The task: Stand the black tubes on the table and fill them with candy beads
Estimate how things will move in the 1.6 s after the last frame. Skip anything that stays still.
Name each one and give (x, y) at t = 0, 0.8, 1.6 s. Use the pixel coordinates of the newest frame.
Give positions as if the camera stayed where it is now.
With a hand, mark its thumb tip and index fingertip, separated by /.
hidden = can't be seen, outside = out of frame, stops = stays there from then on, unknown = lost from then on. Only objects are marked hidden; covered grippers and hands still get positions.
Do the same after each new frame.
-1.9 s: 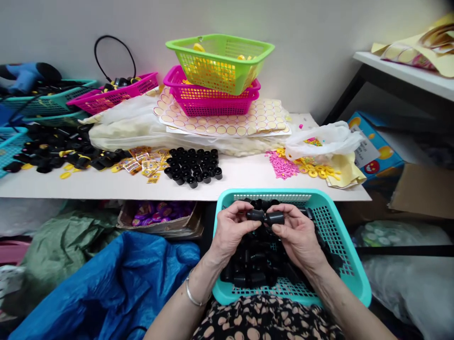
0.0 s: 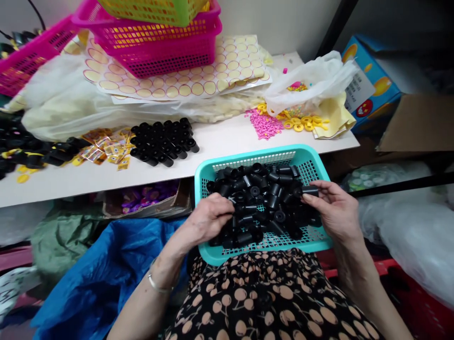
black plastic tube: (310, 192) (296, 196) (272, 197)
left hand: (231, 214)/(237, 219) (253, 210)/(261, 201) (251, 200)/(248, 190)
right hand: (305, 195)/(311, 183) (291, 205)/(294, 190) (266, 208)/(270, 193)

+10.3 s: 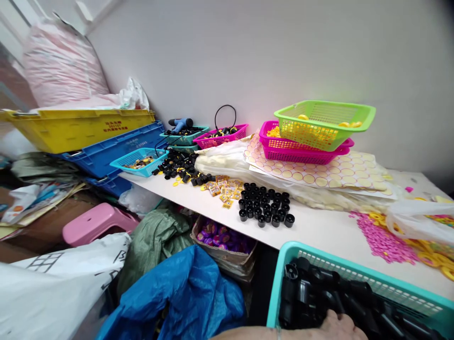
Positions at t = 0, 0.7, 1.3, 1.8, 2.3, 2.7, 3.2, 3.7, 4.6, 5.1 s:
black plastic tube: hidden hidden hidden hidden (360, 304) (356, 295) (346, 287) hidden hidden hidden
black plastic tube: hidden hidden hidden hidden outside outside outside outside outside (287, 224)

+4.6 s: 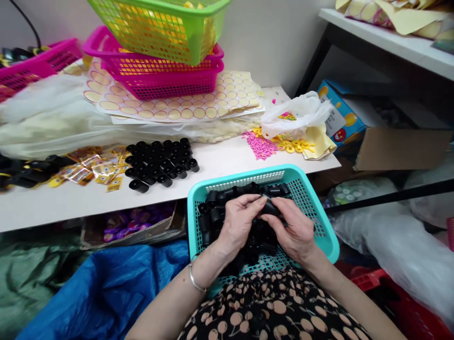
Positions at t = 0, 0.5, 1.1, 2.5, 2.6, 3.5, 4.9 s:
black plastic tube: (270, 206) (177, 179) (172, 179) stops
black plastic tube: hidden hidden hidden (248, 221) (250, 219) (253, 211) (191, 199)
left hand: (267, 201)/(265, 199) (191, 180)/(175, 176) (180, 182)/(172, 176) (234, 207)/(236, 208) (237, 210)/(238, 207) (242, 220)/(247, 215) (199, 200)/(190, 190)
right hand: (269, 216)/(267, 202) (268, 209)/(268, 204) (248, 214)/(246, 213) (258, 228)/(252, 213) (259, 227)/(254, 212) (258, 215)/(250, 206) (250, 211)/(251, 207)

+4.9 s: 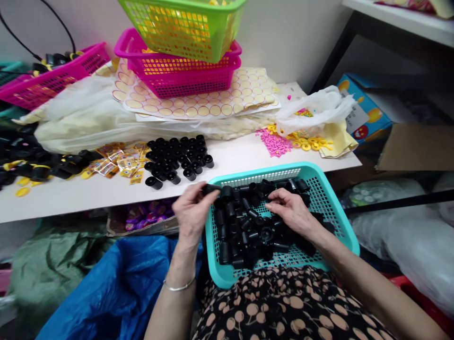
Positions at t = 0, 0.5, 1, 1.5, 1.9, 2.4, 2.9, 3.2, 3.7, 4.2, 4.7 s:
black plastic tube: (211, 190) (180, 178) stops
black plastic tube: hidden hidden hidden hidden (271, 211) (267, 210) (264, 211) (263, 211) (263, 213) (264, 211) (260, 214)
left hand: (216, 193)/(207, 183) (185, 183)/(171, 178) (224, 237)/(242, 232) (235, 231)/(246, 227) (244, 224)/(245, 216) (247, 219)/(245, 208) (247, 217)/(244, 208) (246, 218)/(244, 209) (245, 213)/(244, 211) (244, 212)/(242, 208) (242, 217)/(239, 205)
right hand: (266, 205)/(266, 202) (260, 220)/(252, 216) (255, 231)/(248, 230) (261, 233)/(252, 231) (272, 218)/(269, 202) (268, 217)/(270, 199) (265, 219)/(269, 202) (264, 220)/(268, 204) (265, 223)/(267, 206) (264, 219)/(267, 204) (261, 223)/(265, 211)

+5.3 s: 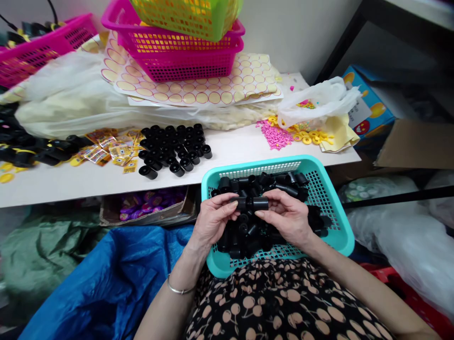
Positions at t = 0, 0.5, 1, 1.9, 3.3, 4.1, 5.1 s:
black plastic tube: (260, 203) (260, 201) (251, 205) (160, 180) (168, 169) stops
black plastic tube: hidden hidden hidden hidden (261, 201) (255, 204) (252, 200)
black plastic tube: hidden hidden hidden hidden (234, 202) (236, 192) (242, 195)
left hand: (239, 205)/(238, 196) (238, 200)/(240, 200) (245, 205)/(242, 203) (174, 178)/(164, 177) (249, 210)/(243, 200) (238, 189)/(235, 188) (249, 195)/(252, 189)
right hand: (259, 215)/(264, 203) (260, 212)/(262, 195) (254, 216)/(255, 203) (271, 205)/(265, 206) (262, 211)/(261, 201) (254, 211)/(251, 203) (247, 210)/(249, 196)

